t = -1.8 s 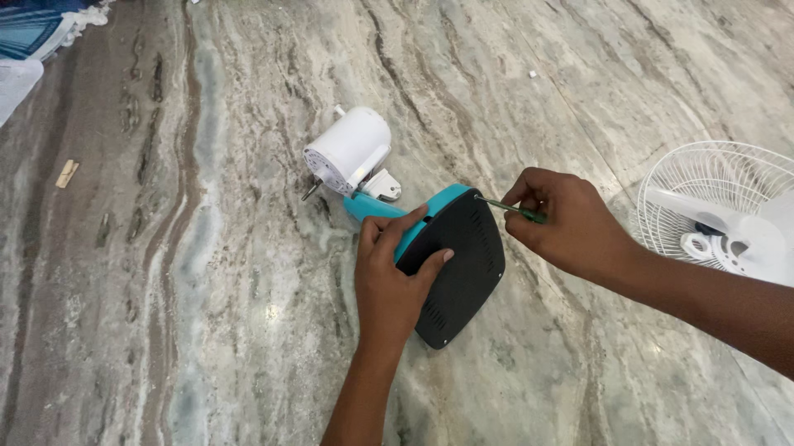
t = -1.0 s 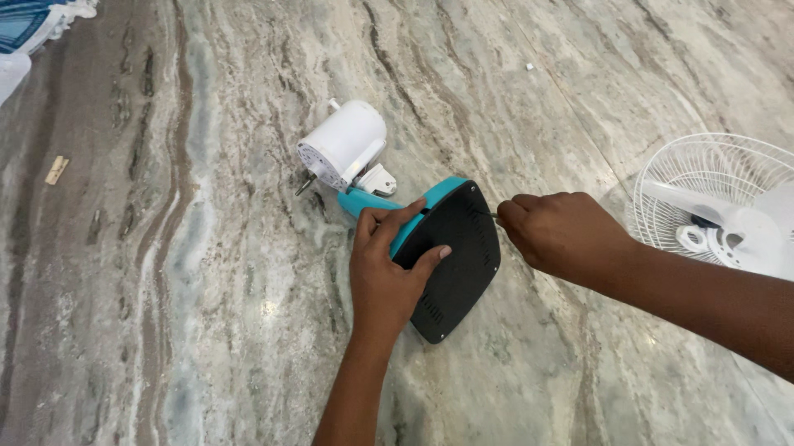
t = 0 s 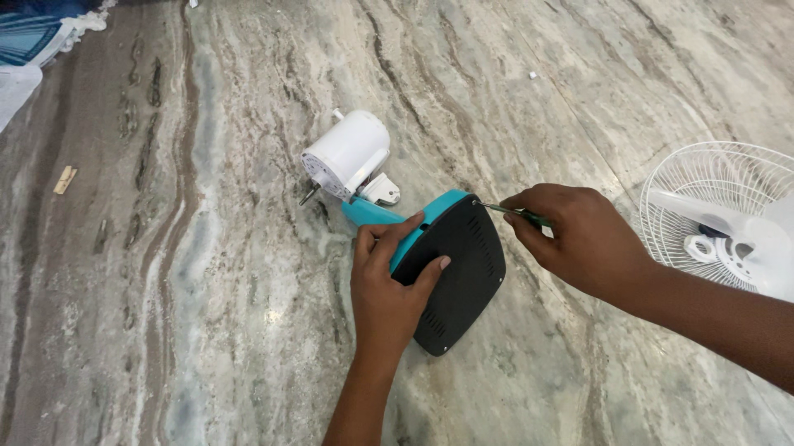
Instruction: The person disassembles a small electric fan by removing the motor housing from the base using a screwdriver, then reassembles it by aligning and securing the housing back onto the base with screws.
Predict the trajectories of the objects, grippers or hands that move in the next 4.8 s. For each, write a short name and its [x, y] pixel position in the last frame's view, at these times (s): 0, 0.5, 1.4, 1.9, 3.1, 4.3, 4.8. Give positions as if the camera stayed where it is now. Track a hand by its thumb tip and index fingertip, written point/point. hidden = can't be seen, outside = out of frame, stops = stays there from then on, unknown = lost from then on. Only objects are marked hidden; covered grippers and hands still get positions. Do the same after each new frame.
green screwdriver: [521, 213] [516, 212] [491, 210] [495, 212] [495, 207] [492, 209] [499, 206]
right hand: [510, 221]/[504, 213] [509, 222]/[501, 210] [511, 231]/[498, 210] [509, 216]/[504, 223] [528, 232]/[511, 205] [504, 212]/[500, 224] [505, 212]/[508, 209]

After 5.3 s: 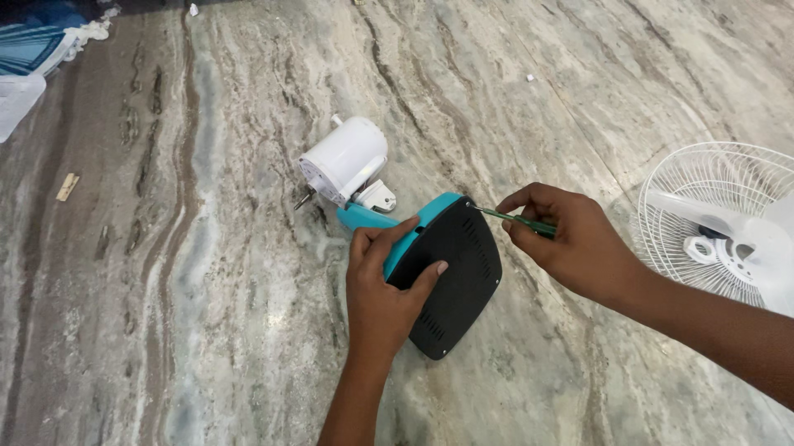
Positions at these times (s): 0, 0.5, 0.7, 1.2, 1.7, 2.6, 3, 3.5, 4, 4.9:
teal fan base with black underside: [435, 261] [435, 263] [435, 262] [435, 264] [433, 263] [437, 263] [446, 270] [448, 269] [449, 268] [486, 291]
green screwdriver: [519, 221] [517, 219] [517, 219] [515, 217] [489, 209] [487, 211] [496, 216] [496, 217] [494, 212] [512, 265]
left hand: [442, 267]/[413, 221] [443, 268]/[413, 222] [442, 267]/[414, 221] [443, 267]/[415, 222] [446, 274]/[419, 223] [446, 268]/[414, 226] [452, 274]/[425, 233] [452, 276]/[427, 234] [461, 286]/[428, 229] [507, 315]/[457, 243]
right hand: [508, 227]/[503, 215] [508, 225]/[502, 215] [507, 224]/[502, 215] [502, 225]/[503, 214] [515, 232]/[500, 205] [497, 212]/[495, 218] [511, 223]/[501, 216] [506, 226]/[504, 227] [504, 214]/[499, 229] [488, 269]/[480, 238]

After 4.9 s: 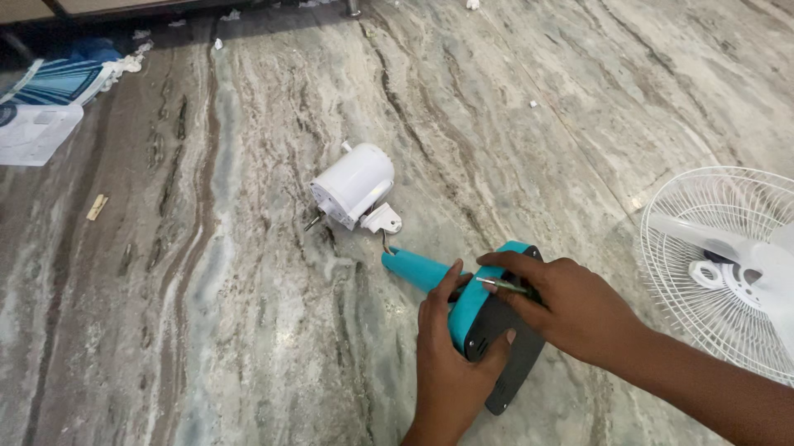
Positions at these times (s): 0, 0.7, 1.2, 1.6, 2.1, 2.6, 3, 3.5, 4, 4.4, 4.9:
teal fan base with black underside: [485, 312] [464, 318] [468, 305] [469, 307] [477, 327] [480, 301] [502, 282] [494, 356] [596, 421] outside outside
white fan motor housing: [354, 185] [347, 179] [349, 176] [331, 205] [292, 242] [301, 241] [298, 280] [186, 343] [349, 241] [776, 268] [780, 299]
green screwdriver: [510, 287] [490, 293] [489, 306] [485, 308] [520, 237] [378, 279] [384, 285] [393, 294] [532, 308] [592, 349] [703, 320]
left hand: [505, 336]/[457, 266] [373, 201]/[337, 175] [359, 216]/[319, 165] [340, 248]/[295, 197] [309, 286]/[251, 240] [320, 287]/[262, 238] [328, 322]/[261, 276] [226, 367]/[177, 353] [415, 325]/[236, 223] [698, 372]/[669, 187] [683, 390]/[710, 224]
right hand: [486, 291]/[479, 260] [470, 295]/[466, 275] [467, 326]/[476, 265] [464, 341]/[470, 264] [501, 245]/[495, 264] [414, 322]/[381, 292] [452, 309]/[434, 298] [417, 336]/[408, 284] [528, 352]/[522, 276] [580, 381]/[573, 310] [726, 349]/[698, 306]

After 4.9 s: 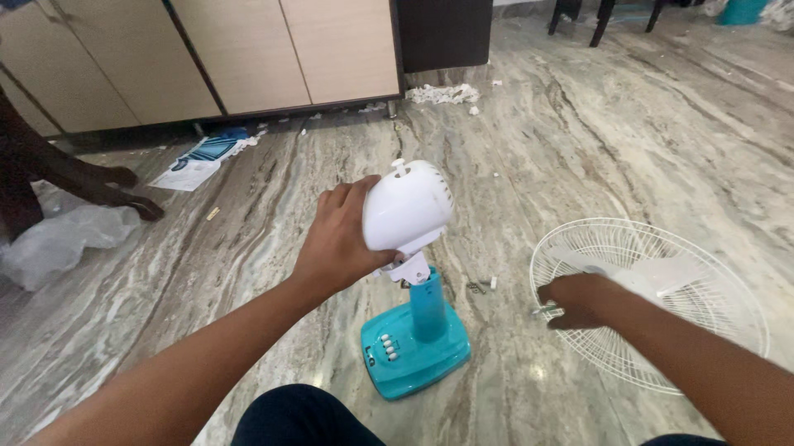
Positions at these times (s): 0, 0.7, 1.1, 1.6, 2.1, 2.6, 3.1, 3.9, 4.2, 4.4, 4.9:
white fan motor housing: [404, 208] [399, 207] [399, 209] [416, 213] [409, 217] [408, 223] [415, 225] [430, 229] [430, 228] [430, 232] [427, 239]
green screwdriver: [546, 310] [473, 309] [430, 309] [435, 307] [434, 311] [433, 306] [440, 282] stops
left hand: [396, 264]/[375, 179] [387, 255]/[370, 178] [393, 257]/[370, 184] [403, 262]/[390, 185] [396, 268]/[385, 190] [395, 269]/[391, 196] [397, 270]/[400, 197] [404, 275]/[420, 199] [406, 276]/[418, 199] [408, 272]/[419, 202] [408, 276]/[417, 208]
right hand: [557, 329]/[547, 302] [424, 315]/[427, 268] [406, 322]/[413, 293] [412, 320]/[417, 287] [412, 322]/[415, 293] [408, 319]/[413, 288] [414, 281]/[416, 276] [417, 282]/[416, 269] [416, 282]/[416, 266] [414, 284]/[418, 261] [412, 290]/[417, 255]

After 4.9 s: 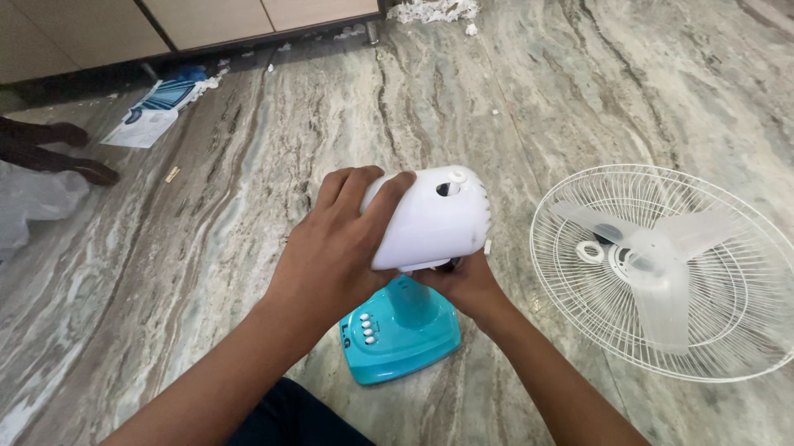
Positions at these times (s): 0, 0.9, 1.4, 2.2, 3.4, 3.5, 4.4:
teal fan base with black underside: [401, 326] [405, 327] [414, 365] [412, 359] stops
white fan motor housing: [423, 219] [420, 215] [413, 179] [391, 175] stops
green screwdriver: [449, 265] [447, 291] [438, 288] [442, 285] [488, 259] [492, 258] [472, 287]
metal bolt: [479, 251] [479, 251] [479, 251] [479, 251] [486, 252] [484, 251] [419, 264]
left hand: [397, 267]/[409, 175] [394, 275]/[401, 175] [387, 233]/[396, 140] [372, 233]/[368, 137] [377, 239]/[359, 139] [376, 239]/[361, 142] [382, 239]/[368, 142]
right hand: [409, 271]/[419, 225] [415, 294]/[417, 269] [405, 289]/[412, 279] [410, 280]/[413, 272] [486, 266]/[493, 264] [485, 259]/[492, 257] [430, 283]/[428, 269]

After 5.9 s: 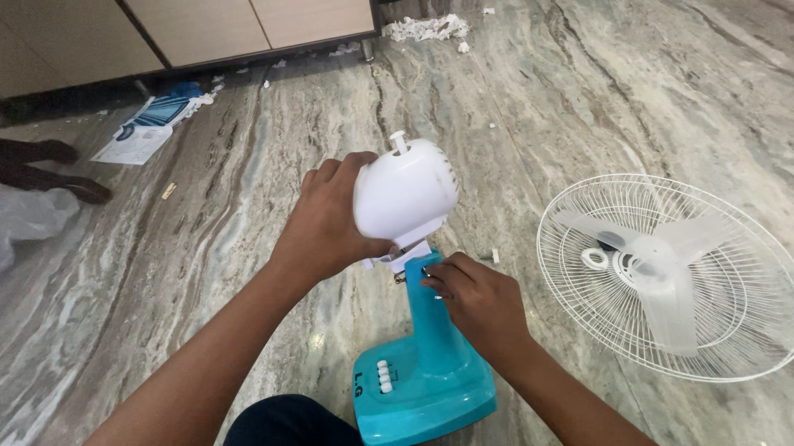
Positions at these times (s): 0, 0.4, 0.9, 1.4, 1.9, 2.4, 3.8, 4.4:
white fan motor housing: [403, 193] [405, 195] [411, 195] [410, 197] [412, 195] [423, 193] stops
green screwdriver: [442, 297] [434, 307] [422, 310] [438, 304] [458, 308] [450, 310] hidden hidden
metal bolt: [426, 271] [424, 274] [423, 275] [421, 277] [435, 285] [432, 284] hidden hidden
left hand: [390, 252]/[374, 160] [389, 258]/[375, 161] [391, 261]/[379, 160] [391, 261]/[380, 159] [390, 259]/[381, 159] [400, 251]/[392, 155] [408, 259]/[398, 159] [407, 260]/[394, 162]
right hand: [427, 284]/[432, 271] [425, 287]/[431, 276] [432, 295]/[428, 275] [420, 288]/[431, 279] [437, 304]/[444, 295] [433, 299]/[438, 290] [428, 282]/[433, 256] [431, 285]/[448, 256]

